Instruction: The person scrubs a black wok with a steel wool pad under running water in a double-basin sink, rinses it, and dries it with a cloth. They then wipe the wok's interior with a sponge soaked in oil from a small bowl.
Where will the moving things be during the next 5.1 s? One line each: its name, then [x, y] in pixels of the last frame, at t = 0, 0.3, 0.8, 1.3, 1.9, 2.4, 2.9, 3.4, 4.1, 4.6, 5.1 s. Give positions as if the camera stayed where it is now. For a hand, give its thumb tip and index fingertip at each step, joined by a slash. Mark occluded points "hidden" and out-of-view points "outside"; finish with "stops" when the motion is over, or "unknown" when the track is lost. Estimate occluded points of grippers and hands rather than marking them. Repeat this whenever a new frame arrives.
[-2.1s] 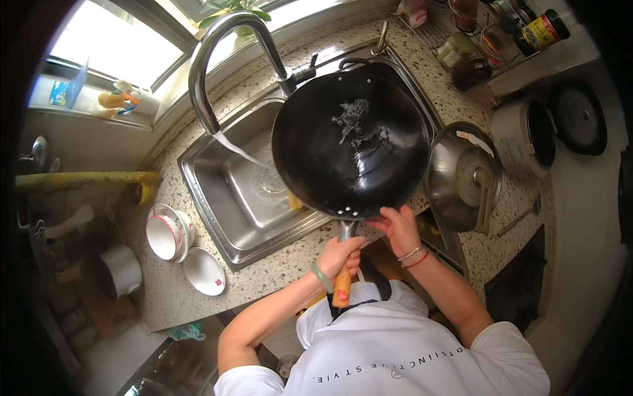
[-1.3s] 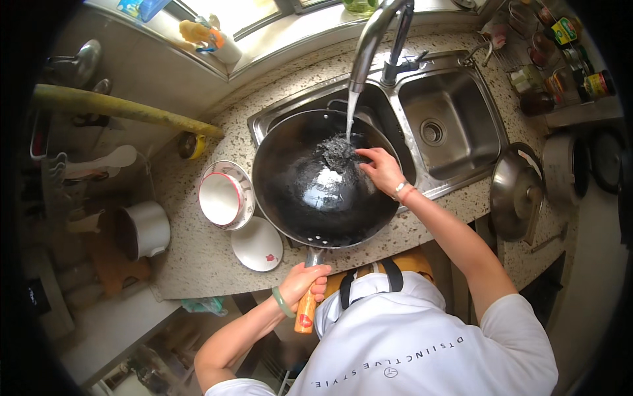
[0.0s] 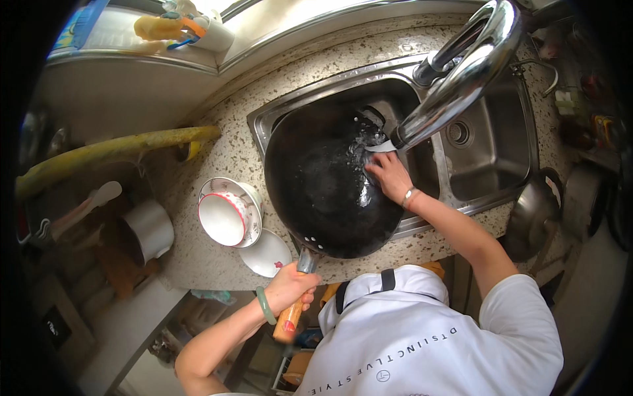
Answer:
black wok with wooden handle: [334, 182] [340, 178] [341, 181] [334, 182] [338, 179] [339, 180] [324, 183] [332, 177] [331, 180] [344, 174] [353, 169]
steel wool pad: [368, 158] [307, 193] [342, 150] [372, 148] [282, 174] [296, 127] [365, 139] [350, 211] [370, 152] [381, 166] [383, 166]
left hand: [322, 280]/[312, 279] [326, 278]/[317, 277] [325, 282]/[318, 278] [320, 284]/[311, 281] [321, 282]/[315, 278] [326, 280]/[319, 276] [318, 285]/[309, 282] [332, 264]/[324, 266] [334, 272]/[327, 271] [339, 252]/[333, 253] [332, 239]/[316, 238]
right hand: [380, 176]/[369, 168] [309, 202]/[302, 185] [349, 158]/[344, 141] [381, 168]/[371, 161] [285, 194]/[280, 178] [291, 136]/[296, 120] [374, 150]/[365, 141] [357, 220]/[350, 210] [379, 162]/[370, 156] [385, 179]/[379, 171] [386, 173]/[382, 170]

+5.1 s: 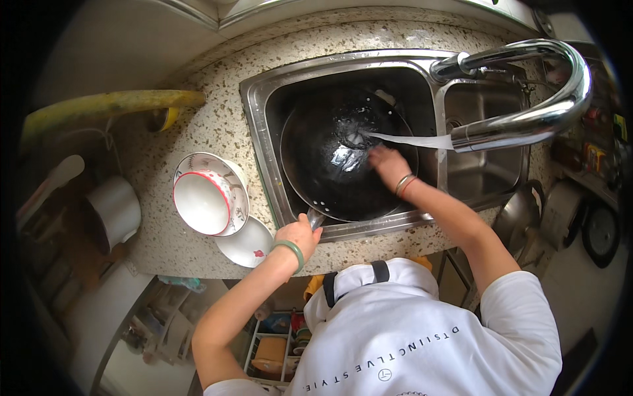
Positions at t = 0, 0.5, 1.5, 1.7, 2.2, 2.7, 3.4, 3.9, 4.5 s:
steel wool pad: [374, 154] [373, 141] [363, 170] [365, 167] [372, 159] [381, 129] [382, 154] [356, 191] [341, 181]
left hand: [320, 228]/[302, 226] [319, 228]/[300, 221] [315, 219]/[307, 218] [326, 209]/[327, 198] [340, 211]/[346, 196] [340, 218]/[344, 201] [349, 216]/[353, 199] [372, 225]/[351, 201] unknown
right hand: [376, 162]/[372, 158] [377, 153]/[370, 139] [374, 182]/[361, 174] [373, 181]/[362, 168] [373, 174]/[368, 168] [377, 137]/[376, 136] [381, 161]/[381, 160] [362, 196]/[354, 194] [354, 187]/[338, 185]

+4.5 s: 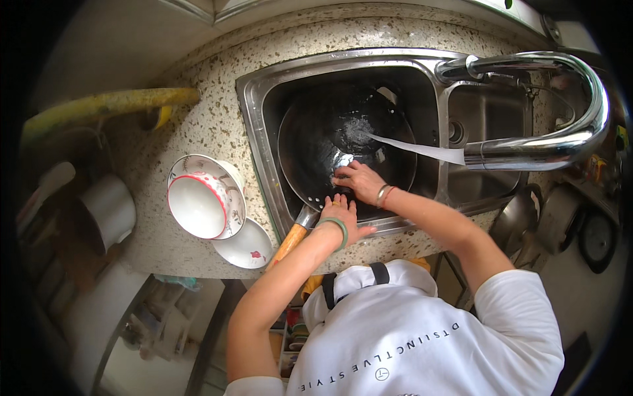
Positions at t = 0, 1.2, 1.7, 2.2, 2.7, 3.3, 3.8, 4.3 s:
steel wool pad: [339, 180] [351, 187] [331, 178] [329, 182] [361, 133] [315, 161] [325, 191] [332, 200]
right hand: [353, 187]/[336, 184] [362, 193]/[347, 189] [340, 185]/[328, 181] [339, 189]/[326, 184] [362, 139]/[355, 131] [323, 163]/[313, 160] [328, 190]/[326, 189] [333, 199]/[332, 198]

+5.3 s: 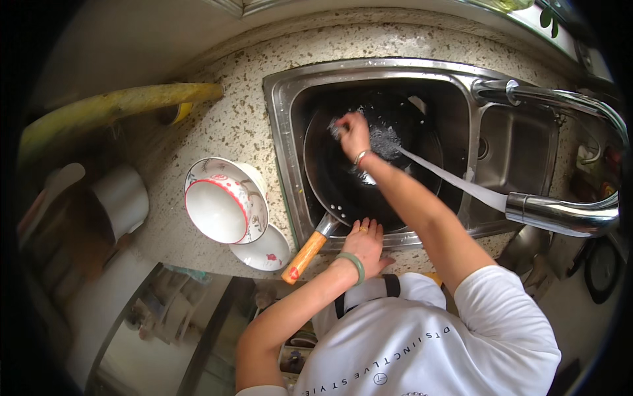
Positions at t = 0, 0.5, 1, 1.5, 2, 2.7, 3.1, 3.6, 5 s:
black wok with wooden handle: [373, 160] [370, 160] [368, 161] [371, 158] [365, 171] [364, 179] [368, 181] [375, 183] [375, 181]
steel wool pad: [337, 129] [362, 200] [386, 177] [402, 152] [375, 210] [341, 130] [315, 196] [361, 175] [408, 184]
left hand: [390, 258]/[377, 224] [371, 227]/[350, 200] [361, 233]/[351, 207] [353, 224]/[372, 206] [354, 242]/[368, 221] [355, 255]/[369, 232] [357, 263]/[372, 234] [363, 253]/[382, 231] [367, 248]/[381, 229]
right hand: [340, 129]/[337, 124] [369, 204]/[362, 199] [385, 185]/[382, 183] [401, 160]/[396, 155] [385, 212]/[381, 208] [354, 134]/[346, 128] [325, 202]/[322, 193] [369, 182]/[363, 174] [413, 184]/[407, 182]

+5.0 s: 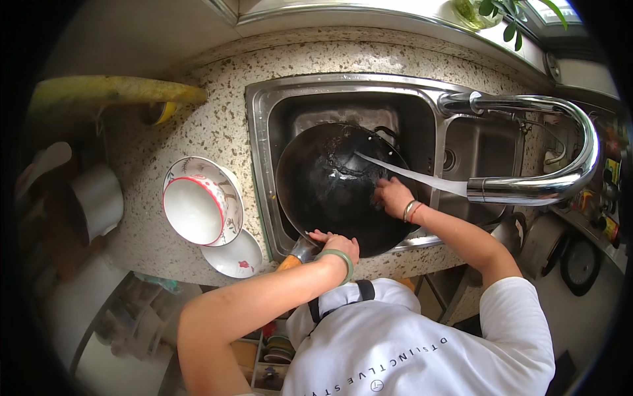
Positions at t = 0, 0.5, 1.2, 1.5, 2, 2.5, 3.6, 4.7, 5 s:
black wok with wooden handle: [348, 189] [350, 186] [347, 187] [350, 185] [369, 187] [372, 203] [363, 186] [352, 177] [349, 182]
steel wool pad: [379, 195] [378, 150] [339, 165] [356, 219] [428, 128] [428, 197] [395, 112] [351, 170] [383, 185]
left hand: [338, 254]/[353, 236] [335, 255]/[348, 234] [339, 254]/[347, 235] [337, 247]/[345, 231] [351, 232]/[348, 216] [364, 202]/[353, 183] [335, 225]/[338, 215] [335, 160]/[334, 170] [327, 163]/[331, 169]
right hand: [384, 195]/[378, 193] [374, 159]/[370, 155] [347, 176]/[342, 170] [360, 219]/[356, 214] [436, 143]/[439, 136] [436, 204]/[447, 191] [396, 116]/[392, 106] [356, 160]/[347, 156] [372, 202]/[384, 177]

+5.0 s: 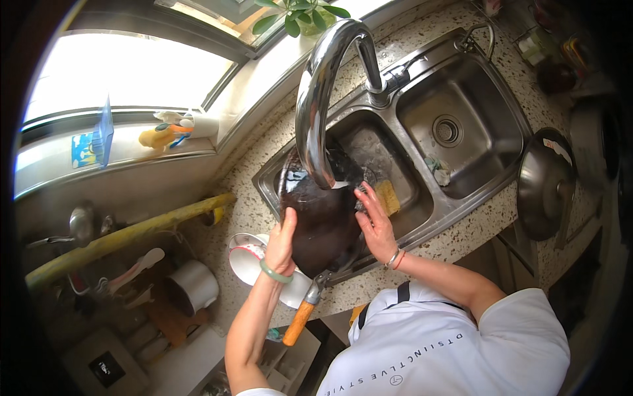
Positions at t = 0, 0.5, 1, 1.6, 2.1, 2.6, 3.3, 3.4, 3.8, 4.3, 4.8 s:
black wok with wooden handle: [322, 211] [321, 212] [312, 227] [317, 225] [308, 234] [326, 225] [340, 210] [338, 210] [349, 207] [335, 204] [337, 197]
steel wool pad: [360, 198] [311, 177] [363, 180] [262, 176] [360, 175] [377, 175] [379, 168] [355, 170] [308, 218] [343, 185] [321, 203]
left hand: [291, 209]/[310, 208] [264, 217]/[295, 207] [247, 250]/[273, 231] [264, 258]/[282, 236] [242, 262]/[265, 242] [252, 235]/[270, 221] [273, 196]/[289, 191] [274, 191]/[290, 188] [291, 187]/[304, 187] [310, 198]/[327, 192] [304, 195]/[332, 191]
right hand: [358, 215]/[357, 192] [313, 200]/[305, 183] [366, 192]/[358, 178] [271, 186]/[265, 173] [362, 173]/[354, 172] [374, 168]/[373, 177] [375, 165]/[371, 165] [362, 171]/[356, 165] [317, 213]/[310, 209] [347, 179]/[340, 165] [324, 201]/[322, 196]

